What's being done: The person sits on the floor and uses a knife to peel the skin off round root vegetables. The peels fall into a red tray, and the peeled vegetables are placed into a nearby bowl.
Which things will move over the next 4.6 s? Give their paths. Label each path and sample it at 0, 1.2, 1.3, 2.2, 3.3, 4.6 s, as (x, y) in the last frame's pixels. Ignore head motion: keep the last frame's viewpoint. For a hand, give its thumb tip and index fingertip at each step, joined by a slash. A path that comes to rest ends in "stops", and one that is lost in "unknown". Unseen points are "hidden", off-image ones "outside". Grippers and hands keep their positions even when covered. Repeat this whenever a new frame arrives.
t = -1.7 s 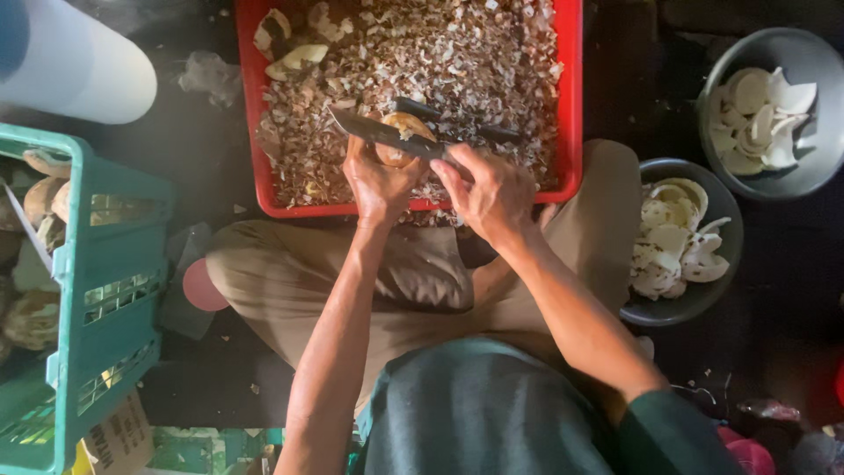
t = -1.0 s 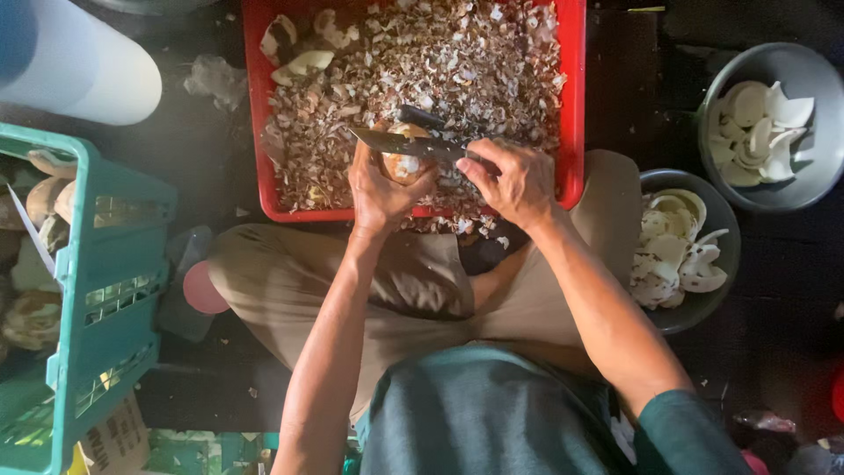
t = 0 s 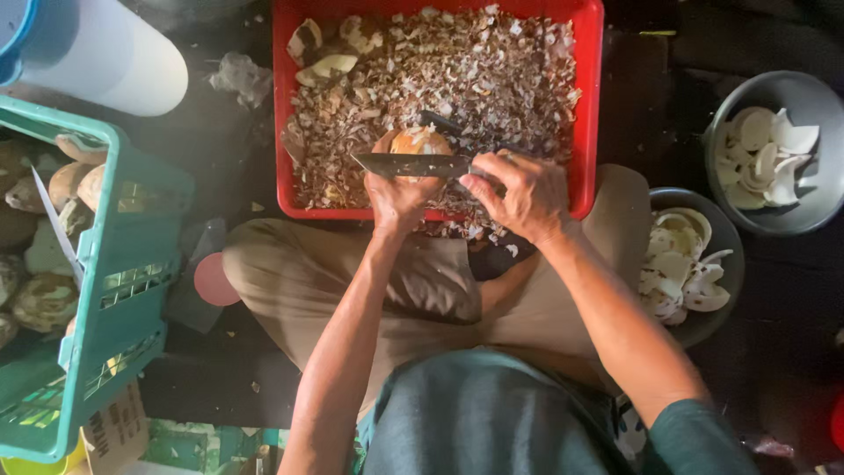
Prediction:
round brown root vegetable: (421, 150) (415, 163) (410, 164) (421, 156) (421, 164) (425, 158)
large dark-bladed knife: (438, 166) (470, 131) (480, 143) (440, 182) (477, 134) (506, 116)
left hand: (441, 168)/(404, 131) (437, 192)/(389, 120) (445, 190)/(372, 118) (446, 178)/(393, 129) (449, 188)/(403, 131) (450, 180)/(408, 130)
right hand: (460, 176)/(476, 166) (503, 154)/(513, 151) (505, 156)/(515, 151) (463, 193)/(482, 177) (495, 151)/(506, 151) (524, 130)/(537, 138)

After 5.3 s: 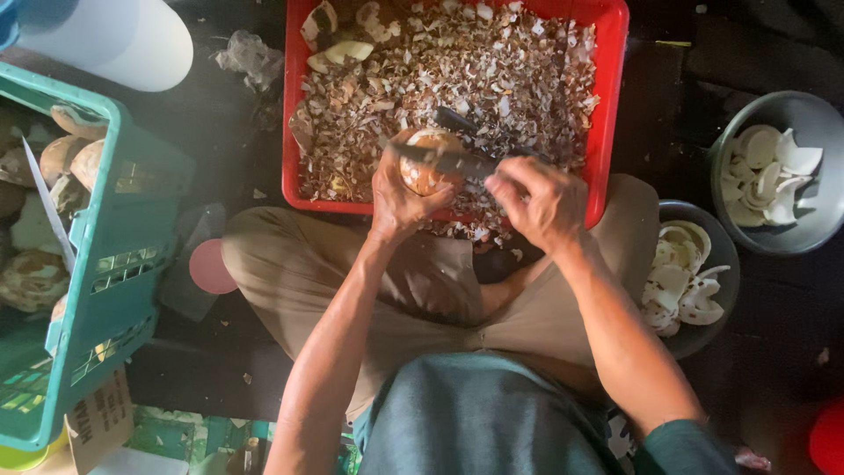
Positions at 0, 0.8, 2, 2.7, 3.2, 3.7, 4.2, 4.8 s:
large dark-bladed knife: (459, 164) (492, 154) (517, 114) (532, 114) (493, 137) (489, 157) (499, 141) (466, 161)
left hand: (455, 188)/(415, 130) (452, 186)/(402, 117) (460, 180)/(429, 125) (459, 193)/(423, 119) (459, 180)/(423, 129) (457, 188)/(424, 124) (466, 192)/(423, 119) (460, 169)/(420, 120)
right hand: (494, 175)/(504, 171) (520, 182)/(527, 181) (536, 132)/(548, 132) (552, 140)/(552, 151) (517, 150)/(531, 147) (504, 175)/(510, 174) (527, 166)/(530, 169) (494, 173)/(510, 160)

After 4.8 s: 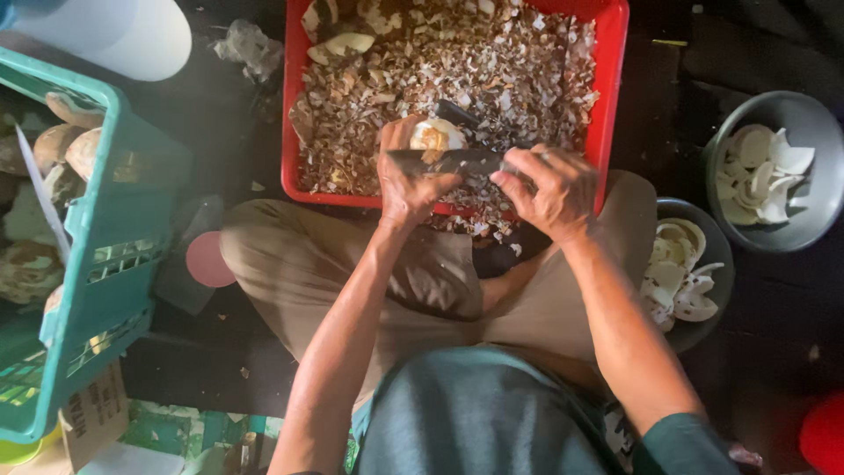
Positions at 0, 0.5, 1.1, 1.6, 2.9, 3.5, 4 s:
large dark-bladed knife: (468, 161) (509, 132) (492, 155) (542, 90) (546, 96) stops
small black peeling tool: (462, 115) (462, 115) (462, 115) (462, 115) (462, 115) (463, 94) (404, 145)
left hand: (461, 169)/(422, 120) (469, 189)/(386, 123) (459, 192)/(404, 113) (465, 187)/(400, 121) (460, 191)/(416, 109) (463, 184)/(426, 115) (459, 171)/(419, 114)
right hand: (495, 174)/(511, 160) (534, 156)/(539, 159) (518, 175)/(525, 170) (551, 128)/(565, 106) (493, 182)/(496, 139) (478, 129)/(475, 117) (441, 144)/(442, 143)

